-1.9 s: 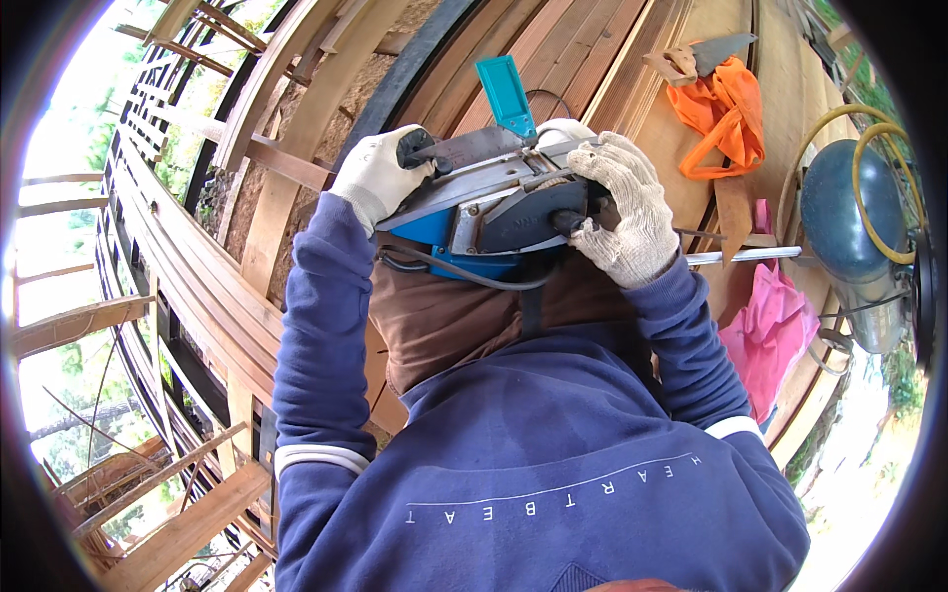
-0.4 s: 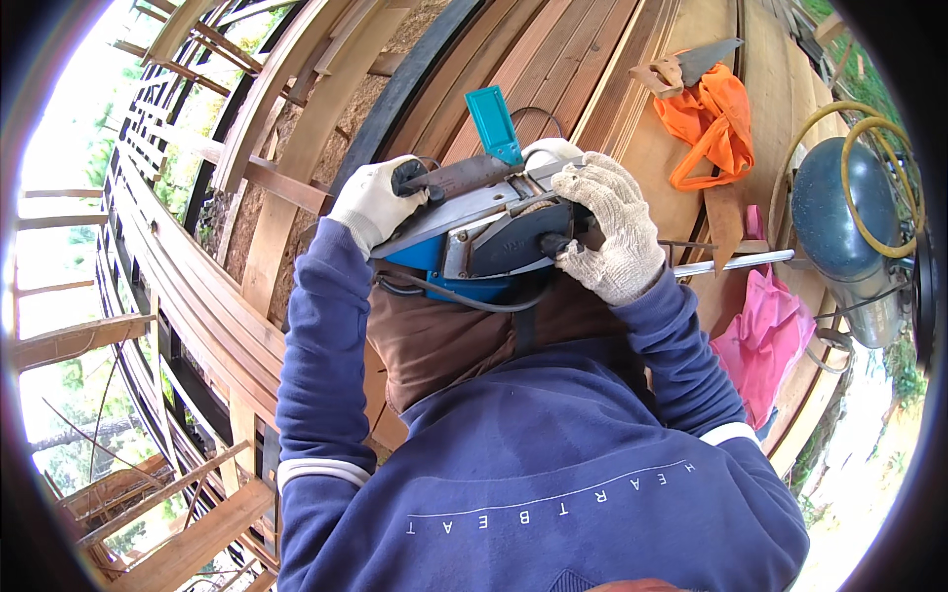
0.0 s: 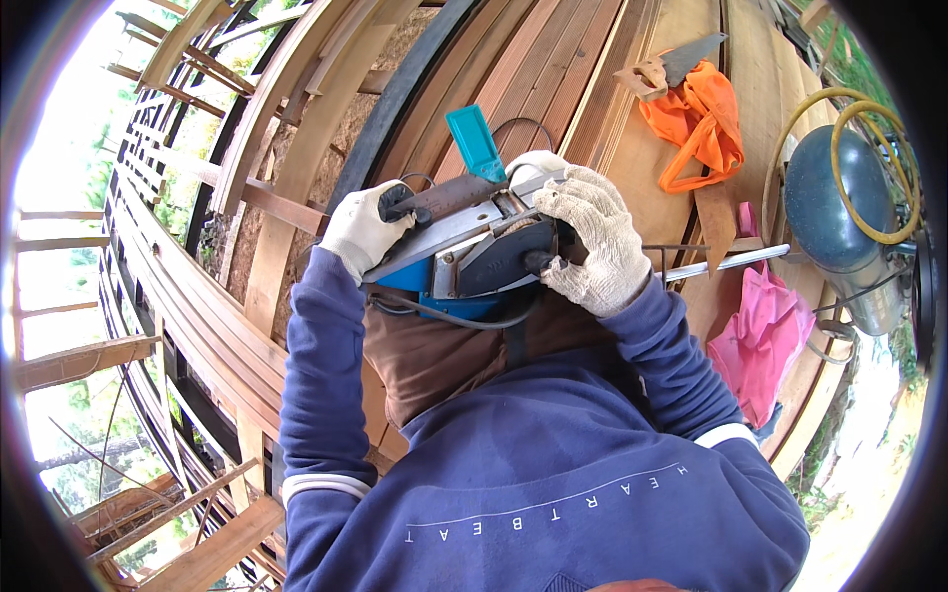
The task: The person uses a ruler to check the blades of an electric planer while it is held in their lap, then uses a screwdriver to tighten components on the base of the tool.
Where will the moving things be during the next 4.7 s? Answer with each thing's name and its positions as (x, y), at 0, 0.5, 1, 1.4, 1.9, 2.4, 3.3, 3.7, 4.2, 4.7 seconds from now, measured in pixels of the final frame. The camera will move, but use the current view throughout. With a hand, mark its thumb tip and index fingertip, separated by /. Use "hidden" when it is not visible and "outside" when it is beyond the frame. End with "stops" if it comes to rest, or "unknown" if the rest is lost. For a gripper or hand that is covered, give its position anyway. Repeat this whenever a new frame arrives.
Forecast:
blue and silver electric planer: (467, 259) (469, 256) (467, 260) (469, 263) (473, 255) (483, 266) (488, 278) (501, 259) (520, 253) (537, 249)
steel square ruler with teal handle: (452, 192) (454, 197) (445, 195) (438, 198) (452, 197) (450, 234) (470, 226) (487, 178) (655, 168) (629, 161)
left hand: (413, 219)/(411, 201) (415, 221)/(413, 204) (429, 211)/(421, 202) (430, 208)/(419, 202) (424, 225)/(410, 202) (429, 273)/(412, 244) (433, 268)/(426, 237) (429, 281)/(407, 215) (479, 349)/(455, 241) (486, 338)/(480, 226)
right hand: (547, 257)/(547, 204) (548, 257)/(548, 201) (544, 257)/(554, 193) (541, 257)/(550, 192) (542, 264)/(539, 221) (559, 308)/(565, 260) (584, 198)/(579, 151) (604, 160)/(589, 132) (692, 224)/(693, 219) (656, 316)/(668, 283)

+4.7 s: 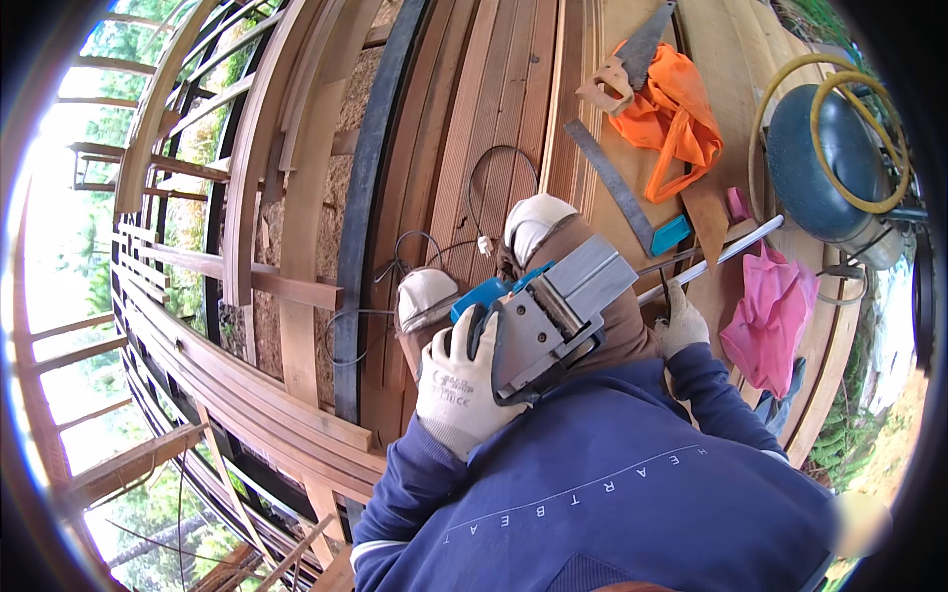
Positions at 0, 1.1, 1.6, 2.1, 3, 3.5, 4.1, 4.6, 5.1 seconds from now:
blue and silver electric planer: (545, 315) (526, 318) (529, 320) (526, 327) (506, 326) (507, 330) (539, 339) (535, 332) (530, 331)
long rusty T-handle screwdriver: (664, 266) (701, 234) (664, 267) (564, 296) (589, 349) (587, 336) (494, 338) (502, 289) (600, 355)
left hand: (519, 400)/(490, 311) (557, 393)/(577, 347) (579, 369)/(604, 341) (578, 372)/(604, 346) (557, 374)/(576, 346) (554, 378)/(573, 347) (543, 271)/(570, 241) (541, 258)/(543, 227) (560, 360)/(512, 289)
right hand: (668, 317)/(672, 283) (866, 161)/(795, 40) (874, 149)/(792, 28) (677, 133)/(606, 25) (570, 154)/(488, 147) (528, 176)/(400, 123) (555, 134)/(411, 101) (580, 55)/(447, 67) (865, 267)/(693, 40)

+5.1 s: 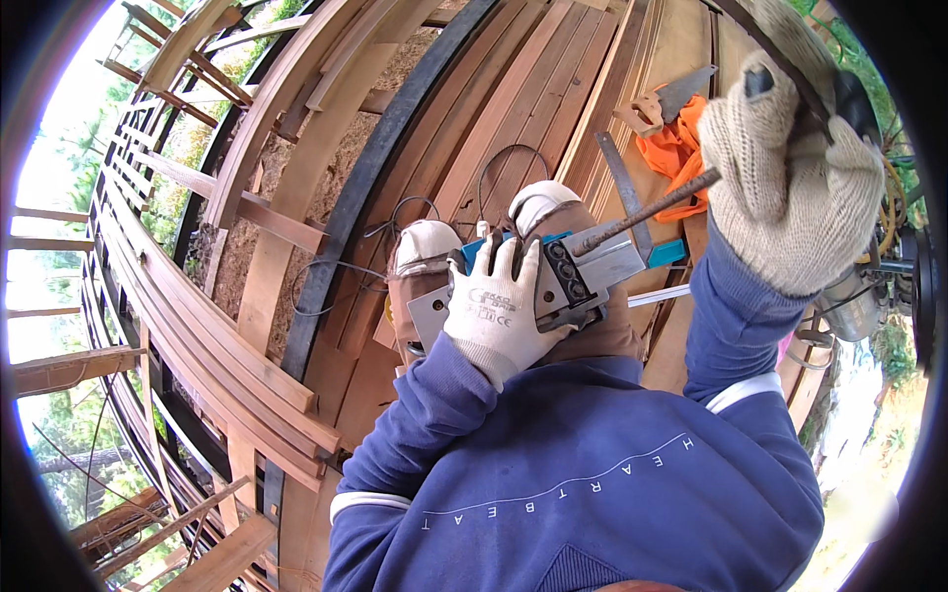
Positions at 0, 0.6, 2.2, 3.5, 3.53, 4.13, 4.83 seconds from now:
blue and silver electric planer: (536, 286) (540, 297) (489, 294) (507, 278) (508, 279) (505, 280) (512, 277)
long rusty T-handle screwdriver: (684, 192) (689, 244) (592, 239) (606, 196) (609, 194) (588, 225) (607, 217)
left hand: (558, 325)/(530, 239) (564, 340)/(538, 256) (566, 295)/(559, 252) (563, 263)/(562, 247) (563, 263)/(563, 247) (562, 260)/(557, 231) (570, 259)/(569, 234)
right hand: (844, 134)/(751, 17) (842, 186)/(793, 100) (652, 190)/(705, 186) (685, 189)/(746, 49) (680, 175)/(741, 42) (666, 146)/(631, 48) (766, 173)/(565, 20)

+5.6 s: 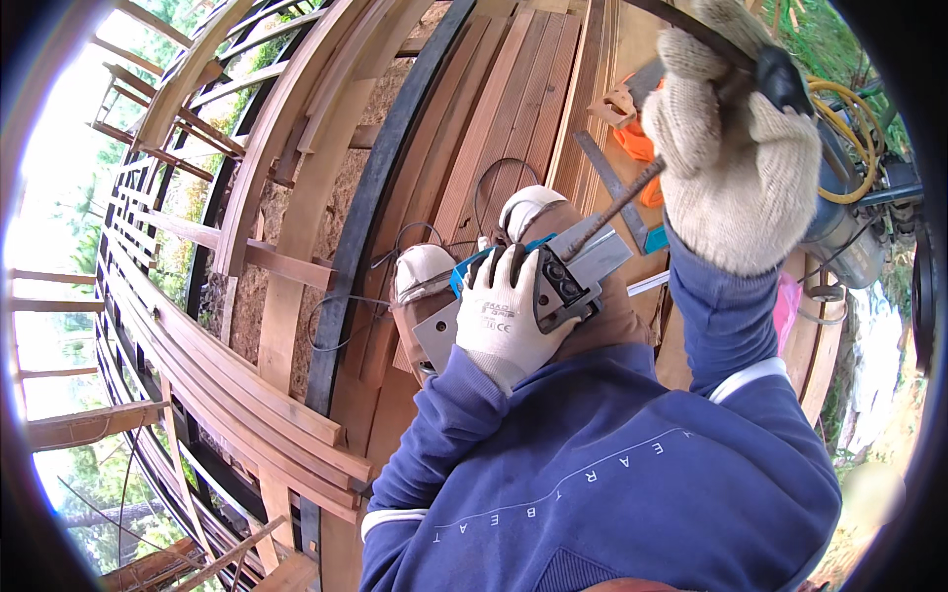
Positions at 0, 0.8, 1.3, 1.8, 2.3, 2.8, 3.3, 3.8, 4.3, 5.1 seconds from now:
blue and silver electric planer: (530, 289) (536, 279) (484, 292) (511, 273) (504, 283) (512, 283) (516, 282) (519, 275) (507, 294) (524, 298)
long rusty T-handle screwdriver: (634, 189) (644, 176) (642, 214) (602, 154) (583, 168) (571, 180) (669, 203) (657, 194) (587, 177) (668, 186)
left hand: (561, 318)/(534, 249) (568, 316)/(536, 248) (563, 283)/(554, 255) (572, 259)/(559, 240) (569, 251)/(552, 233) (568, 259)/(555, 247) (555, 304)/(523, 236) (546, 331)/(516, 253) (543, 336)/(509, 255) (563, 362)/(577, 306)
right hand: (790, 75)/outside (661, 145)/(661, 58) (657, 190)/(604, 73) (645, 92)/(603, 22) (595, 87)/(615, 62) (587, 110)/(571, 83) (673, 157)/(669, 87) (693, 162)/(655, 72) (572, 235)/(567, 206) (635, 225)/(599, 176)

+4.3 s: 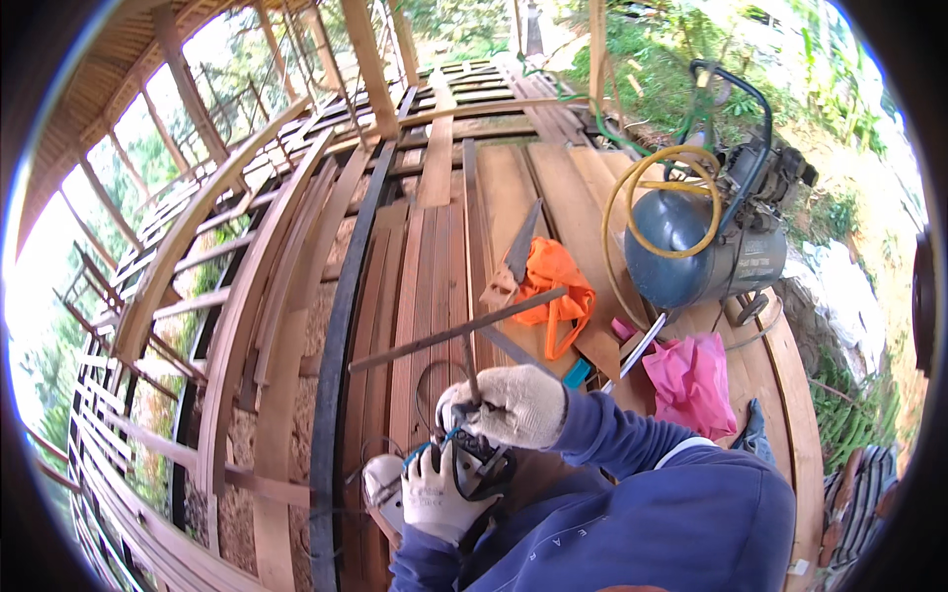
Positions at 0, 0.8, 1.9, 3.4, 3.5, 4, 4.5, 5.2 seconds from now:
blue and silver electric planer: (456, 474) (456, 472) (459, 472) (463, 471) (463, 471) (461, 468) (466, 461) (473, 451)
long rusty T-handle screwdriver: (471, 377) (526, 360) (531, 373) (508, 356) (506, 356) (542, 368) (548, 371) (585, 378)
left hand: (497, 495)/(448, 444) (519, 508)/(511, 464) (519, 510)/(518, 473) stops
right hand: (474, 420)/(464, 402) (514, 396)/(480, 372) (515, 406)/(485, 388) (500, 400)/(463, 380) (493, 395)/(465, 374) (530, 395)/(502, 381) (528, 397)/(507, 385) (580, 371)/(563, 360)

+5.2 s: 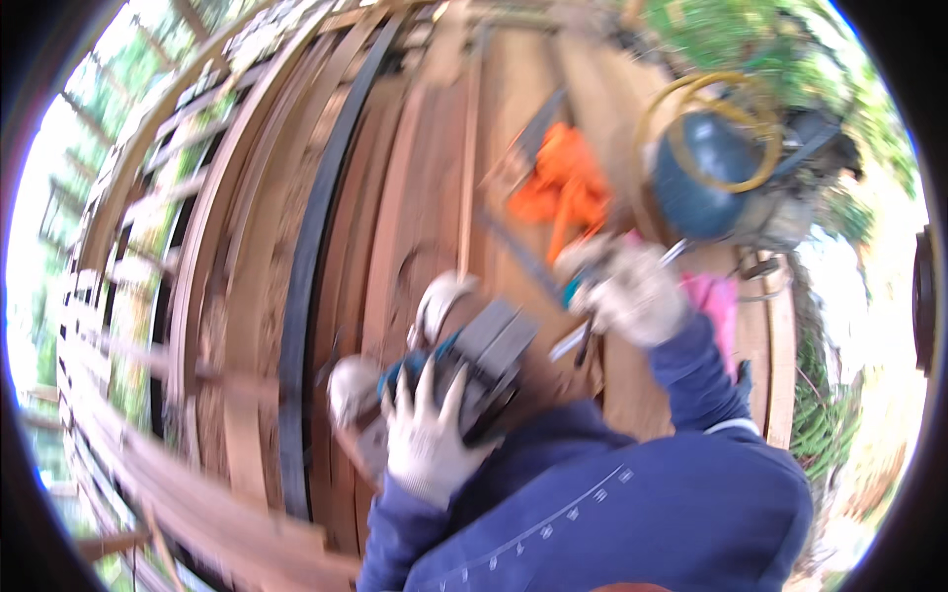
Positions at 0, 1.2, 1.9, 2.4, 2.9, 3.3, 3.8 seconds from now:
blue and silver electric planer: (456, 373) (420, 444) stops
left hand: (493, 439)/(458, 369) (436, 512)/(462, 427) (418, 541)/(453, 460) (406, 524)/(432, 460) (402, 461)/(386, 392) (416, 495)/(435, 442) (503, 574)/(554, 537)
right hand: (595, 287)/(575, 269) (462, 412)/(434, 397) (472, 440)/(459, 409) (467, 448)/(445, 417) (461, 463)/(438, 425) (511, 477)/(505, 443) (568, 457)/(559, 439)

